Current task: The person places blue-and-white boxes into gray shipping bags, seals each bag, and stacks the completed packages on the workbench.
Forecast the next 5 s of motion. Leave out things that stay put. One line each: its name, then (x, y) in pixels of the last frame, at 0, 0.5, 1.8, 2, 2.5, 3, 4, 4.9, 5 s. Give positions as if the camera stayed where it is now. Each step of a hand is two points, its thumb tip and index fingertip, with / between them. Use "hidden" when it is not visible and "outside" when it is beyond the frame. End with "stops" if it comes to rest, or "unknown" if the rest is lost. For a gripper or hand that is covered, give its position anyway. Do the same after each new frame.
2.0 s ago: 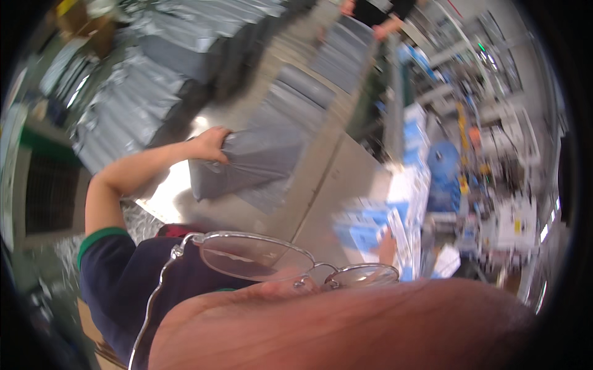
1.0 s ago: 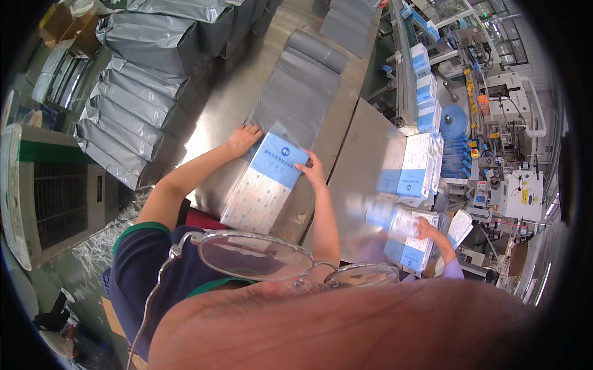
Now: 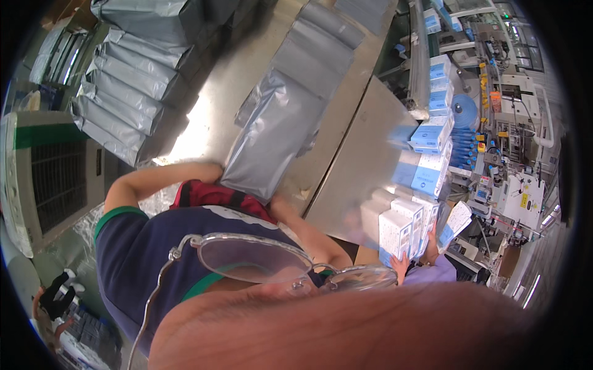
gray shipping bag: (269, 139) (284, 117) (301, 105) (278, 114) (141, 37) (120, 46) (148, 45) (147, 44) (141, 51)
blue-and-white box: hidden hidden (420, 170) (420, 170) (427, 163) (411, 150) hidden hidden hidden
left hand: (225, 161)/(226, 157) (227, 164)/(222, 167) (276, 105)/(269, 101) (256, 109)/(253, 97) (97, 22)/(107, 2) (83, 56)/(89, 31) (96, 56)/(116, 12) (129, 43)/(103, 50) (124, 49)/(95, 54)
right hand: (279, 181)/(280, 176) (245, 173)/(250, 165) (288, 149)/(311, 133) (278, 160)/(302, 134) (377, 156)/(397, 145) (408, 161)/(415, 147) (387, 119)/(399, 101) (164, 56)/(172, 28) (168, 60)/(174, 34)

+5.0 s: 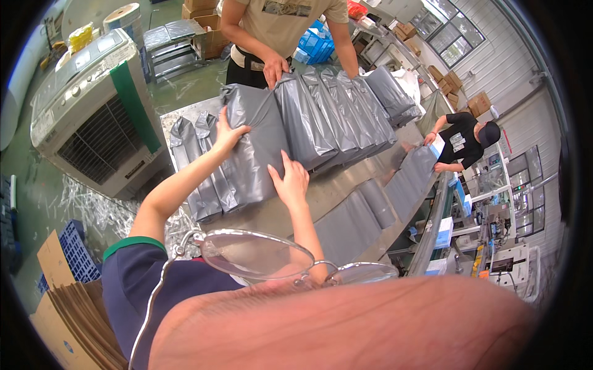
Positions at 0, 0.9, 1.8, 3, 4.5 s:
gray shipping bag: (255, 141) hidden (282, 139) stops
blue-and-white box: hidden (392, 332) (342, 295) hidden hidden
gray shipping bag: (341, 231) (341, 231) (323, 236) (289, 267) (323, 244)
right hand: (272, 169)/(286, 153) (372, 329)/(388, 318) (351, 287)/(362, 277) (283, 300)/(286, 297) (314, 281)/(310, 283)

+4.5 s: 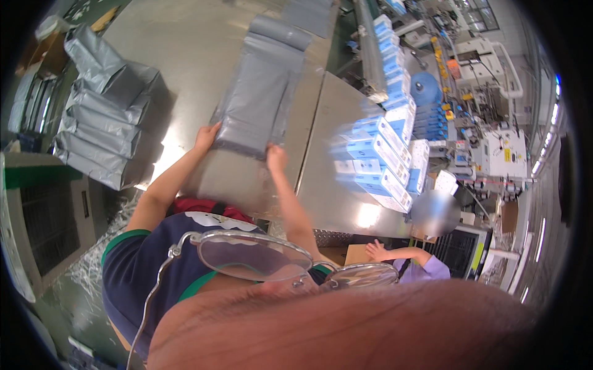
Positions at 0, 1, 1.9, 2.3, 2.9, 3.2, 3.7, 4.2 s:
gray shipping bag: (255, 106) (215, 143) (85, 104) stops
gray shipping bag: hidden (262, 91) (248, 90) (267, 85) (246, 131) (250, 128) stops
left hand: (220, 125)/(218, 133) (207, 161)/(217, 112) (205, 140)/(211, 130) (243, 110)/(242, 110) (209, 169)/(209, 169) (207, 176)/(202, 177) (205, 186)/(206, 189) (210, 165)/(218, 161)
right hand: (274, 144)/(272, 149) (364, 195)/(371, 169) (282, 139)/(287, 125) (264, 123)/(275, 111) (263, 172)/(265, 169) (261, 199)/(264, 197) (219, 186)/(222, 186) (273, 187)/(267, 180)

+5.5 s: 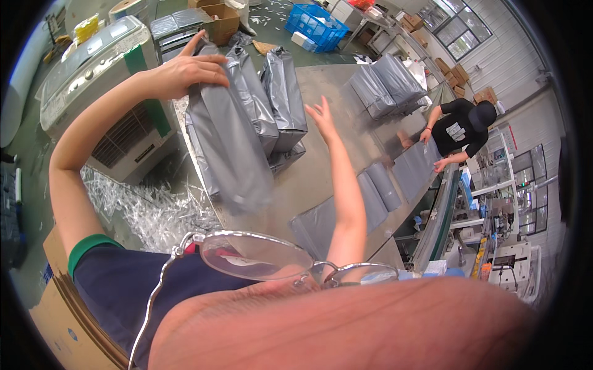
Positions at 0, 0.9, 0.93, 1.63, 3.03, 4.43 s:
gray shipping bag: (252, 100) (256, 101) (255, 102) (272, 118) stops
gray shipping bag: (230, 134) (226, 102) (225, 102) (261, 128) stops
blue-and-white box: (374, 302) (374, 302) (374, 302) (374, 302) (304, 257) hidden
gray shipping bag: (326, 222) (326, 222) (326, 222) (326, 222) (344, 213) (314, 236)
left hand: (191, 87)/(224, 87) (204, 102)/(208, 93) (201, 111)/(207, 107) (197, 188)/(186, 170) (295, 225)/(300, 222) (259, 243)/(254, 239)
right hand: (307, 109)/(321, 101) (294, 105)/(288, 106) (294, 104)/(286, 107) (326, 145)/(333, 138) (328, 260)/(348, 259) (272, 298)/(274, 298)

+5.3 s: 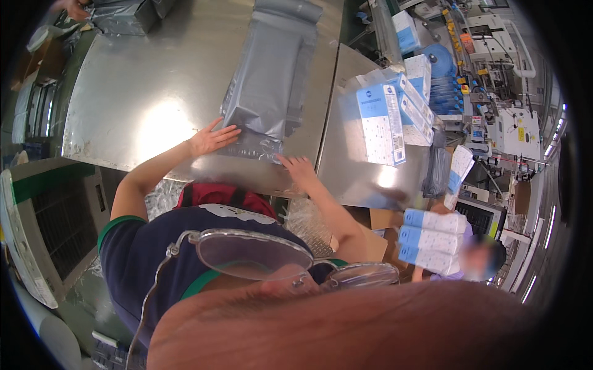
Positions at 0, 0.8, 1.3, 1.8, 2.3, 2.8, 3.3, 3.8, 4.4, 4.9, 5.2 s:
gray shipping bag: (259, 97) (257, 86) (136, 93) (119, 20) (119, 20) (119, 20) (119, 20) hidden hidden hidden hidden
blue-and-white box: (382, 125) (382, 125) (376, 123) (259, 132) (255, 134) (255, 134) hidden hidden hidden hidden hidden
gray shipping bag: hidden hidden (276, 78) (273, 55) (281, 51) (274, 62) (265, 90) (271, 84) (272, 71) (269, 66) (211, 79)
left hand: (221, 139)/(229, 134) (225, 90)/(220, 86) (120, 95)/(133, 69) (250, 91)/(252, 87) (258, 84)/(258, 80) (238, 96)/(237, 94) (219, 136)/(214, 138) (218, 136)/(219, 139) (226, 107)/(233, 104) (240, 75)/(237, 68) (172, 88)/(172, 60)
right hand: (290, 176)/(285, 163) (273, 129)/(279, 105) (378, 126)/(401, 114) (292, 106)/(308, 89) (294, 88)/(302, 77) (289, 110)/(292, 110) (283, 167)/(287, 167) (232, 132)/(236, 132) (295, 130)/(292, 122) (276, 105)/(287, 90) (297, 122)/(310, 94)

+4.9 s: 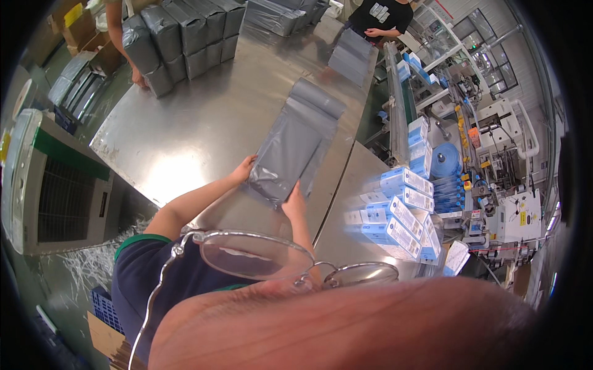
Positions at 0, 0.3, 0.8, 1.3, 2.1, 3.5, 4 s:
gray shipping bag: (285, 157) (236, 157) (169, 135) (176, 133) stops
blue-and-white box: (391, 239) (391, 239) (376, 237) (294, 221) (257, 225) hidden hidden
gray shipping bag: hidden (289, 168) (289, 168) (286, 156) (293, 159) (277, 175) (299, 199)
left hand: (257, 163)/(257, 155) (198, 158)/(204, 132) (199, 156)/(209, 144) (262, 181)/(266, 177) (263, 176)/(262, 174) (229, 216)/(230, 219) (234, 221)/(234, 219)
right hand: (284, 197)/(296, 184) (298, 216)/(314, 193) (366, 238)/(380, 214) (324, 202)/(331, 189) (305, 199)/(314, 190) (264, 248)/(269, 241) (276, 255)/(278, 257)

